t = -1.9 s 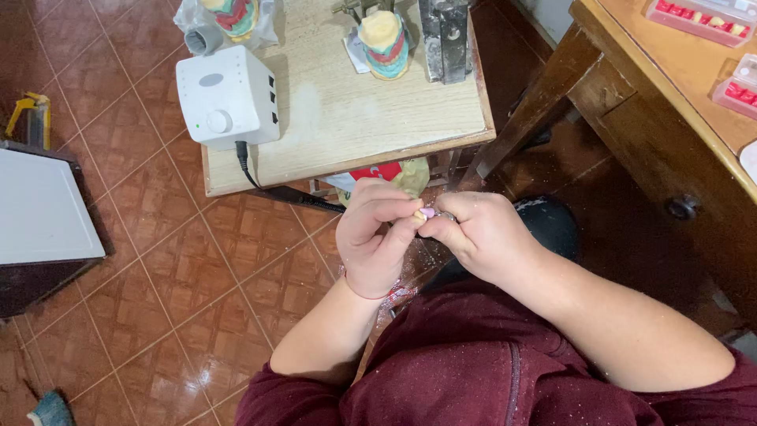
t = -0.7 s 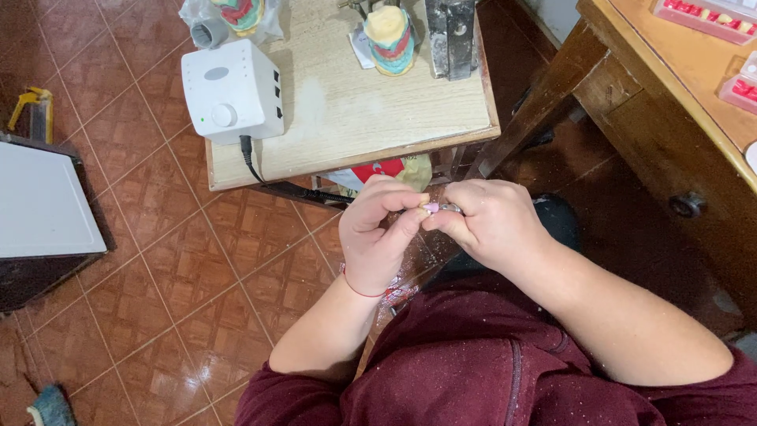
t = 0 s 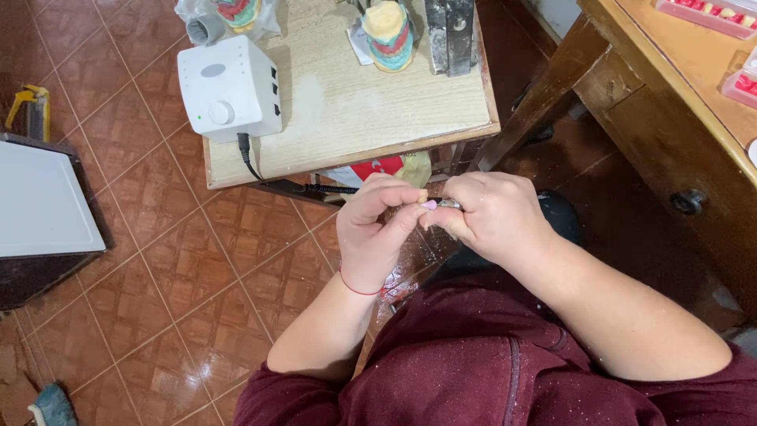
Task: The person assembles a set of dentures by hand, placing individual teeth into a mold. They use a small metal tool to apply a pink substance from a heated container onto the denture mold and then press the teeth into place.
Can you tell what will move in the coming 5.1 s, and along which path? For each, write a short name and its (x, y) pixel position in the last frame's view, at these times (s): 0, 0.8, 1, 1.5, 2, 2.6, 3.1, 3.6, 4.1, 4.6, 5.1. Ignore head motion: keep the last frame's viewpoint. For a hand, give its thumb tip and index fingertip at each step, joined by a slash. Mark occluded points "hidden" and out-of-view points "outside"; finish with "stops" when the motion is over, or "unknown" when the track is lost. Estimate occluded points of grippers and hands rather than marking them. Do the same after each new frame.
right hand: (423, 211)/(451, 203) (417, 211)/(444, 215) (418, 208)/(440, 217) (412, 211)/(449, 209) (415, 212)/(451, 211) (417, 206)/(447, 212) (414, 209)/(448, 203) (414, 211)/(449, 202) (416, 207)/(453, 199) (414, 209)/(450, 201) (410, 207)/(443, 204)

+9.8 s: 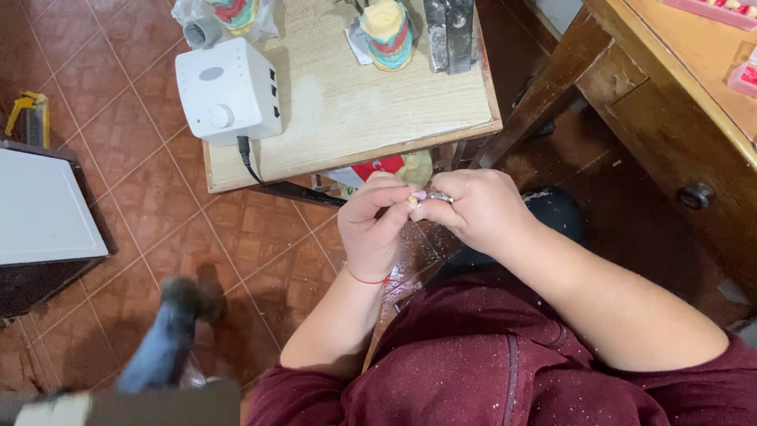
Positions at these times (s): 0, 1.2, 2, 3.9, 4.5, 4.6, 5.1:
black rotary handpiece with pink grinding tip: (446, 198) (444, 201) (453, 184) (385, 111) hidden hidden hidden
left hand: (419, 200)/(413, 190) (417, 198)/(410, 189) (408, 191)/(408, 182) (490, 170)/(479, 167) outside outside outside
right hand: (414, 204)/(444, 204) (410, 204)/(433, 203) (422, 186)/(420, 195) (521, 251)/(516, 194) outside outside outside

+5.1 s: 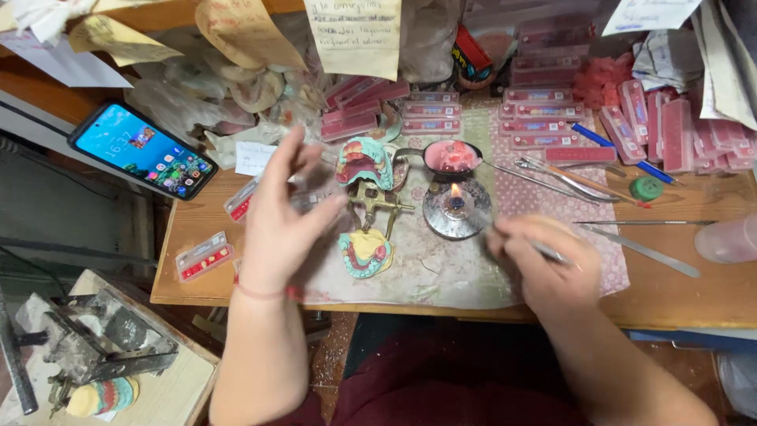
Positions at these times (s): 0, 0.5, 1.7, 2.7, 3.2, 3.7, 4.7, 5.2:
thin metal wax spatula: (526, 241) (545, 207) (523, 188) (442, 265) (431, 272) (435, 274) (522, 231) (535, 230)
brass articulator with teal and yellow denture molds: (368, 205) (366, 205) (365, 208) (343, 208) (337, 207) (338, 204) (363, 207) (360, 207)
left hand: (340, 201)/(304, 137) (363, 171)/(361, 148) (359, 174)/(358, 156) (314, 167)/(311, 154) (309, 165)/(308, 155) (306, 162)/(305, 150) (370, 186)/(354, 150) (259, 225)/(256, 224)
right hand: (512, 239)/(502, 230) (542, 201)/(533, 191) (528, 188)/(518, 179) (466, 267)/(446, 264) (446, 286)/(434, 276) (451, 287)/(441, 279) (531, 236)/(525, 232) (557, 233)/(564, 230)

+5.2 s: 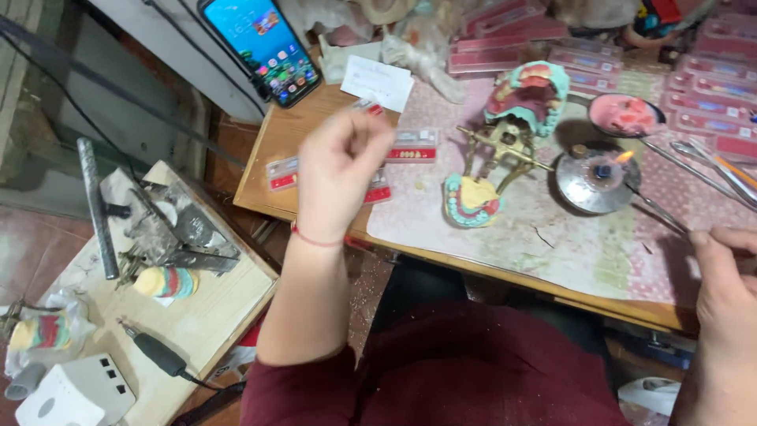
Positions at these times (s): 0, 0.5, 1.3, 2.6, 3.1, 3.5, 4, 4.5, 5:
left hand: (397, 138)/(392, 138) (425, 185)/(415, 192) (497, 250)/(483, 236) (479, 234)/(464, 170) stops
right hand: (705, 231)/(715, 230) (694, 245)/(703, 253) (499, 250)/(498, 245) (487, 212)/(483, 203) (483, 214)/(478, 205) (489, 209)/(478, 202) (488, 211)/(480, 206) stops

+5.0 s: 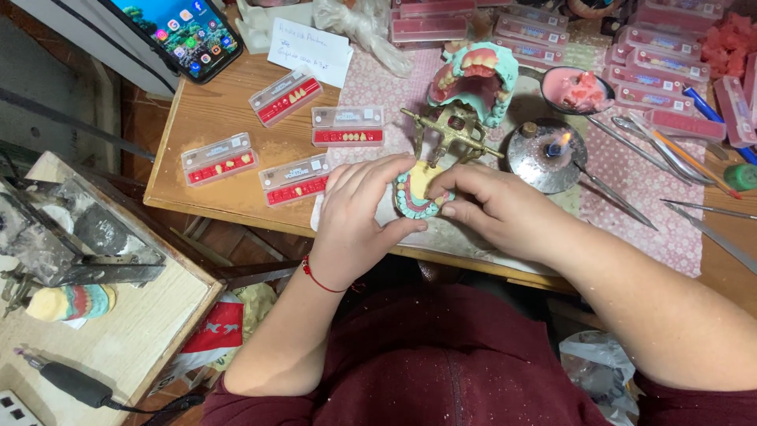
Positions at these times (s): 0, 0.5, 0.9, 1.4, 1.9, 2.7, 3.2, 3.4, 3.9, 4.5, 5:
small ivory denture tooth: (441, 200) (440, 201) (440, 200) (443, 194) hidden hidden hidden hidden hidden hidden (450, 225)
brass articulator with teal and yellow denture molds: (450, 133) (450, 133) (450, 133) (450, 133) (455, 141) (445, 204) (444, 211) (447, 213) (452, 223) (441, 183) (462, 188)
left hand: (430, 224)/(414, 160) (430, 224)/(414, 160) (431, 225)/(413, 159) (436, 226)/(410, 135) (538, 53)/(497, 65) (462, 244)/(464, 181) (461, 268)/(448, 184) (460, 264)/(445, 188) (452, 281)/(431, 197) (450, 162)/(477, 150) (558, 134)/(525, 157)
right hand: (439, 204)/(430, 191) (433, 204)/(428, 194) (433, 206)/(429, 190) (439, 234)/(445, 173) (415, 237)/(460, 169) (430, 251)/(471, 213) (429, 260)/(470, 221) (430, 268)/(476, 223) (427, 288)/(489, 236) (426, 245)/(450, 201) (459, 236)/(448, 213)

